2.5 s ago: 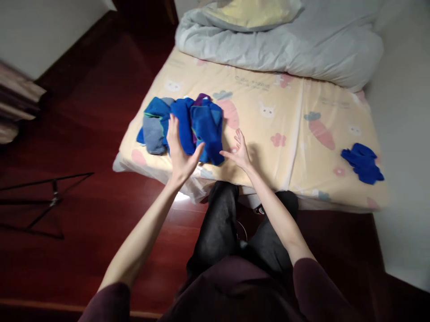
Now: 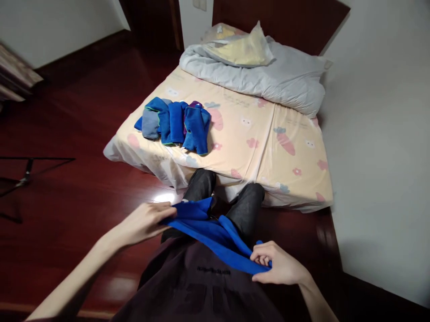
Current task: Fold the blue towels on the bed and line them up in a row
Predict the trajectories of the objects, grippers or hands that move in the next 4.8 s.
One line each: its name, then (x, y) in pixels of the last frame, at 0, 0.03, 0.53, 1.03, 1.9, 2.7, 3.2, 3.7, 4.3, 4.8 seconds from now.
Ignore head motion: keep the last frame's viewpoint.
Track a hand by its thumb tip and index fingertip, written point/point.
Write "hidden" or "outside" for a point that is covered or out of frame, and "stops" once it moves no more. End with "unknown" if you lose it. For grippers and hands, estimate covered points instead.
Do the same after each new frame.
plain royal blue towel: (214, 234) (211, 232) (216, 213) (234, 179) (258, 170) (271, 148) (261, 158) (261, 158) (255, 157) (254, 159)
left hand: (174, 220)/(169, 223) (167, 216)/(164, 220) (130, 185)/(137, 187) (151, 143)/(148, 147) (216, 126)/(206, 121) (221, 141)/(224, 143) (208, 157)/(210, 159) (244, 147)/(246, 140) (240, 160)/(242, 155) (233, 156)/(234, 151)
right hand: (252, 285)/(254, 271) (251, 287)/(254, 274) (292, 226)/(290, 228) (363, 200)/(354, 196) (364, 187)/(366, 185) (316, 180)/(315, 178) (302, 192)/(298, 190) (264, 155)/(265, 146) (252, 161)/(250, 155) (290, 174)/(292, 169)

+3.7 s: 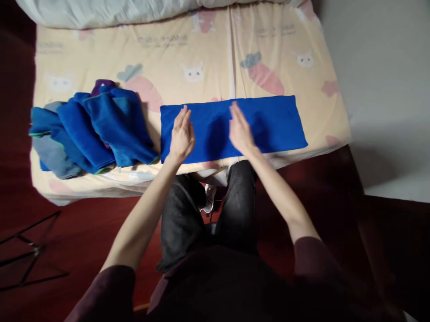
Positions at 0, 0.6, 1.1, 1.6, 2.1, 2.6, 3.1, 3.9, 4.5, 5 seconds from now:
plain royal blue towel: (230, 129) (226, 126) (227, 130) (241, 126) (242, 127) (243, 127) (243, 128) (223, 134) stops
left hand: (194, 126)/(194, 112) (207, 142)/(207, 132) (195, 142)/(194, 132) (230, 138)/(228, 124) (178, 135)/(177, 128) (224, 133)/(225, 122) (183, 112)/(178, 105) (174, 113)/(167, 103) (177, 111)/(168, 101) (179, 159)/(170, 142)
right hand: (233, 122)/(228, 106) (224, 135)/(219, 126) (283, 127)/(285, 117) (295, 131)/(294, 120) (294, 131)/(294, 120) (294, 128)/(293, 118) (293, 130)/(293, 118) (205, 122)/(205, 112) (287, 102)/(294, 96) (301, 136)/(302, 125)

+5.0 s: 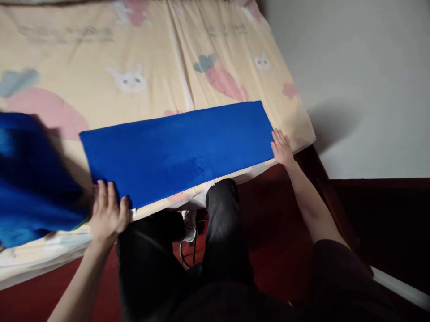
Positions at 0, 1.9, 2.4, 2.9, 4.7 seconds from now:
plain royal blue towel: (188, 152) (198, 152) (202, 147) (198, 146) hidden
left hand: (130, 200)/(110, 180) (189, 179)/(193, 166) unknown

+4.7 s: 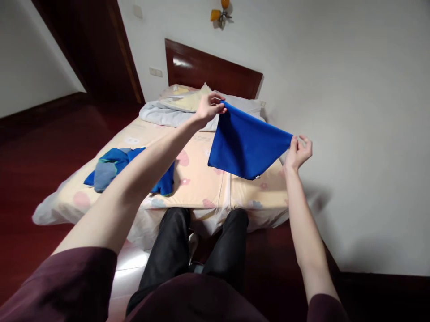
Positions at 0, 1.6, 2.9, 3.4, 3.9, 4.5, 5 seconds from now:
plain royal blue towel: (247, 140) (212, 151) (204, 181) (204, 183) (204, 182) (204, 185) (204, 185)
left hand: (227, 106)/(224, 100) (186, 143)/(183, 138) (181, 198)/(177, 199) (183, 193)/(180, 194) (188, 177)/(185, 180) (190, 164)/(189, 163) (190, 162)/(189, 161)

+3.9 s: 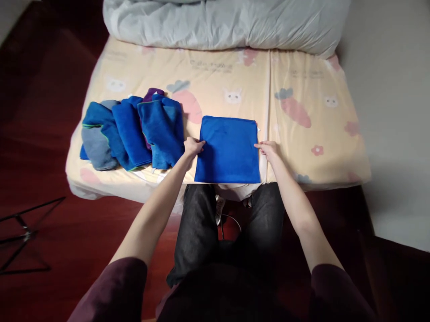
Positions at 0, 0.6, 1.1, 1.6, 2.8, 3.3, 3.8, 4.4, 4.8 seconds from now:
plain royal blue towel: (228, 149) (228, 152) (228, 151) (228, 150) (227, 138) (227, 141) (228, 141) (227, 141) (226, 144)
left hand: (205, 142)/(202, 146) (206, 119)/(204, 117) (205, 115)/(203, 114) (206, 118)/(203, 115) (219, 155)/(214, 141) (208, 179)/(209, 164) (198, 170)/(206, 167) (198, 163)/(199, 164) (196, 161)/(197, 166)
right hand: (253, 146)/(259, 146) (250, 124)/(255, 122) unknown

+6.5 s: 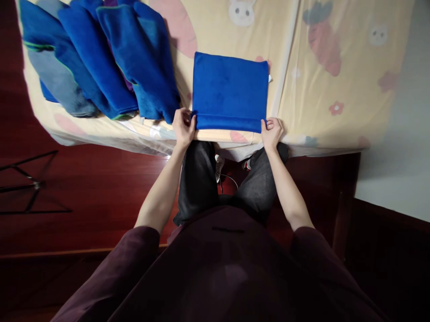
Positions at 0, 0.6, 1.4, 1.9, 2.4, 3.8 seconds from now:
left hand: (196, 116)/(190, 112) (197, 134)/(204, 118) (197, 118)/(201, 115) (195, 114)/(192, 117) (197, 117)/(190, 119) (207, 128)/(203, 116)
right hand: (263, 119)/(263, 120) (257, 132)/(254, 122) (265, 127)/(257, 119) (263, 121)/(264, 122) (262, 121)/(264, 124) (253, 134)/(253, 121)

